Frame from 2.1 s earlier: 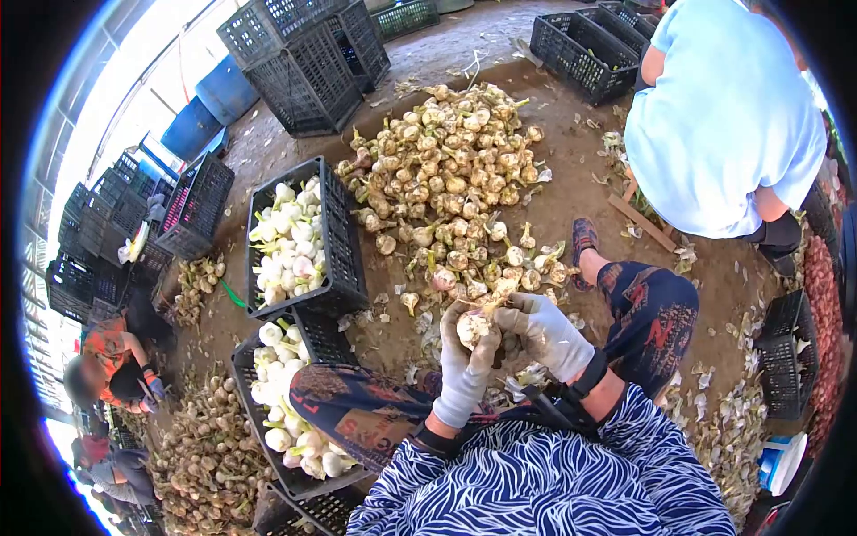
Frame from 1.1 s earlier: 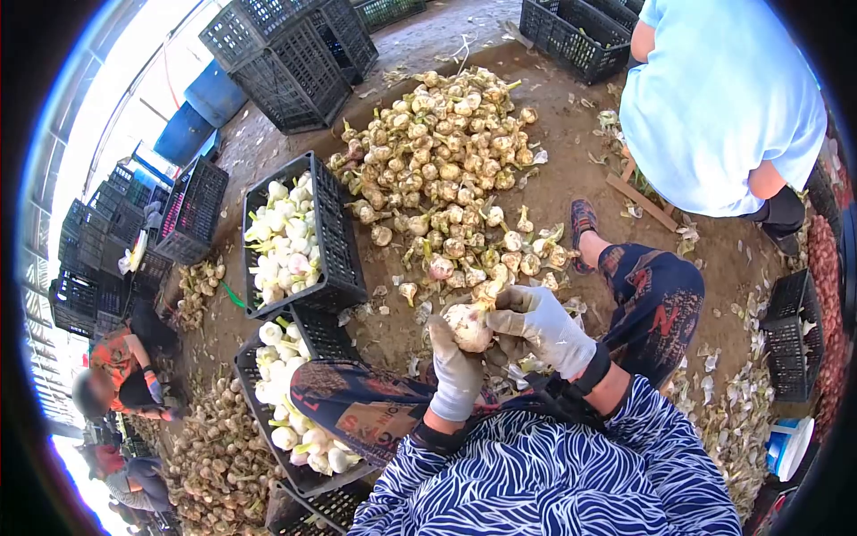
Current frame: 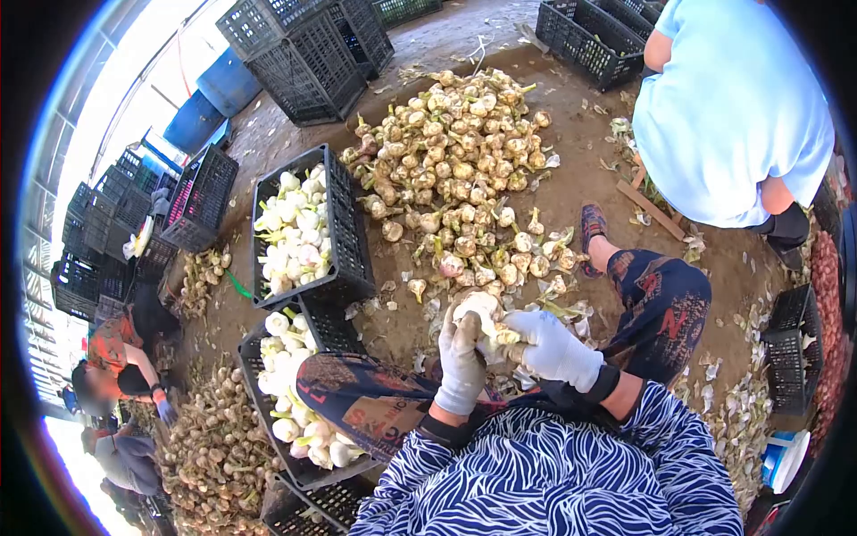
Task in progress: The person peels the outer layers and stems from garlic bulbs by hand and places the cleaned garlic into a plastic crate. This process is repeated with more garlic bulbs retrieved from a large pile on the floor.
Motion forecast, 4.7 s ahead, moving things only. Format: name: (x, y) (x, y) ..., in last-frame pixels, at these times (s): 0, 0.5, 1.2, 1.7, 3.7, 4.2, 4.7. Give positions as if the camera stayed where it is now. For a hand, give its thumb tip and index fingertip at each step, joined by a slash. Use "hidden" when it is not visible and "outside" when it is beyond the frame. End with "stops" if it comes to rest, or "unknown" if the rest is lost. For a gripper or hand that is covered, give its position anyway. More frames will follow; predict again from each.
white garlic bulb: (478, 316) (481, 332) (513, 345) (483, 320) (341, 338) hidden hidden
left hand: (467, 314)/(470, 293) (450, 317)/(490, 320) (506, 347)/(513, 325) (463, 315)/(473, 296) (336, 326)/(328, 307) (265, 413)/(262, 403) (485, 300)/(459, 270)
right hand: (510, 349)/(498, 326) (575, 289)/(568, 273) (524, 290)/(515, 285) (499, 311)/(503, 306) (512, 334)/(511, 322) (557, 296)/(558, 280) (496, 267)/(482, 272)

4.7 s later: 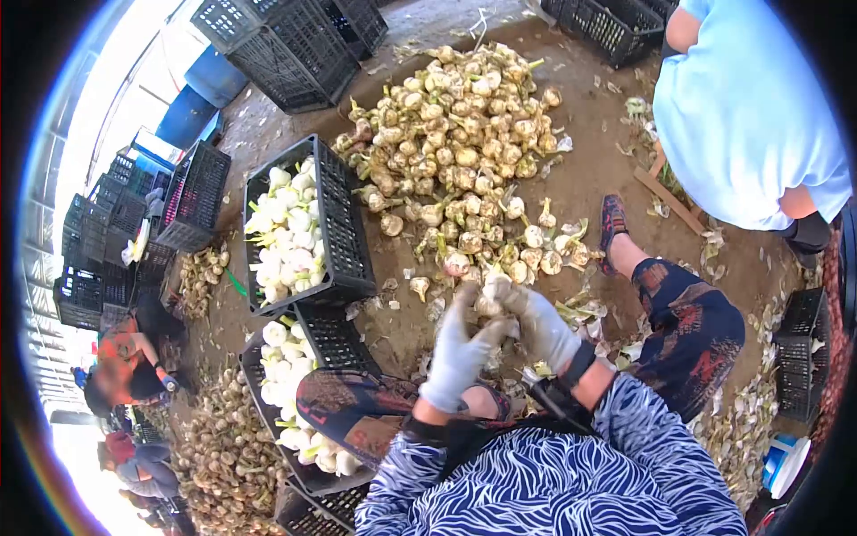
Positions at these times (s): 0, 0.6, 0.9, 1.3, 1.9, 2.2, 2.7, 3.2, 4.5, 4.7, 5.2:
small garlic bulb with stem: (491, 297) (471, 364) (466, 372) (476, 368) (496, 371) (498, 375) (502, 367) (483, 364) (488, 374) (494, 375) (533, 411)
left hand: (493, 325)/(463, 288) (484, 380)/(452, 340) (486, 385)/(460, 350) (497, 386)/(467, 343) (510, 389)/(489, 351) (511, 392)/(488, 352) (500, 377)/(500, 348) (464, 360)/(481, 349) (475, 376)/(481, 352) (479, 376)/(488, 357) (527, 423)/(530, 365)
right hand: (506, 286)/(489, 289) (480, 368)/(479, 347) (482, 361)/(480, 364) (498, 369)/(489, 358) (516, 362)/(509, 360) (519, 368)/(514, 368) (530, 362)/(528, 351) (510, 382)/(511, 369) (518, 380)/(514, 358) (521, 381)/(519, 363) (522, 340)/(523, 326)

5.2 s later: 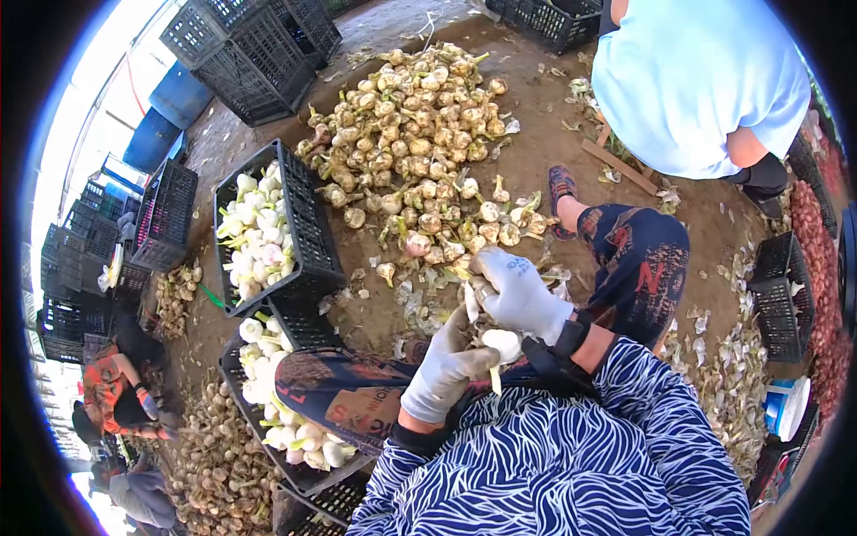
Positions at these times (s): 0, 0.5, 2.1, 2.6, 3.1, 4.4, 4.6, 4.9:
small garlic bulb with stem: (499, 346) (505, 314) hidden hidden hidden hidden hidden hidden
pinkish garlic bulb with long stem: (416, 244) (416, 244) (416, 244) (416, 244) (416, 244) (433, 296) stops
left hand: (494, 352)/(490, 305) (489, 327)/(475, 296) (451, 238)/(444, 216) (342, 201)/(330, 187) (387, 189)/(382, 191) (421, 291)/(420, 266) (391, 283)/(443, 266) (420, 291)/(404, 263)
right hand: (479, 282)/(478, 269) (507, 274)/(482, 297) (691, 353)/(679, 344) (795, 269)/(785, 257) (550, 202)/(518, 217) (451, 268)/(441, 269) (462, 267)/(451, 274) (456, 268)/(451, 268)

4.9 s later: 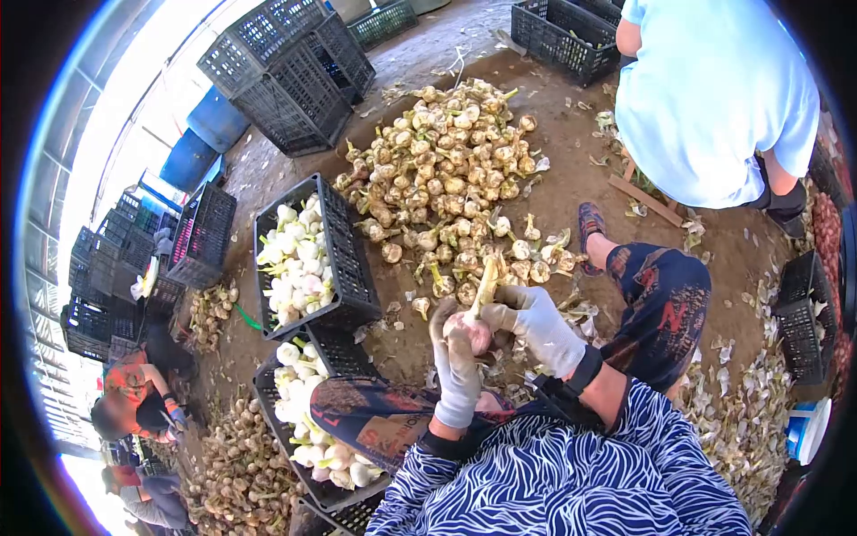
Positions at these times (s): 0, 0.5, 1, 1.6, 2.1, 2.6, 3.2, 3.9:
pinkish garlic bulb with long stem: (467, 332) (472, 332) (461, 323) (469, 338) (482, 364) (460, 338) (404, 345) (389, 331)
left hand: (453, 330)/(439, 303) (466, 335)/(451, 304) (449, 320)/(424, 302) (432, 328)/(476, 316) (446, 344)/(487, 346) (434, 324)/(461, 312) (379, 331)/(406, 297) (362, 320)/(376, 294)
right hand: (485, 310)/(481, 309) (495, 317)/(489, 308) (497, 325)/(490, 317) (507, 323)/(493, 313) (538, 346)/(531, 305) (480, 355)/(478, 342) (555, 383)/(558, 369) (485, 403)/(474, 399)

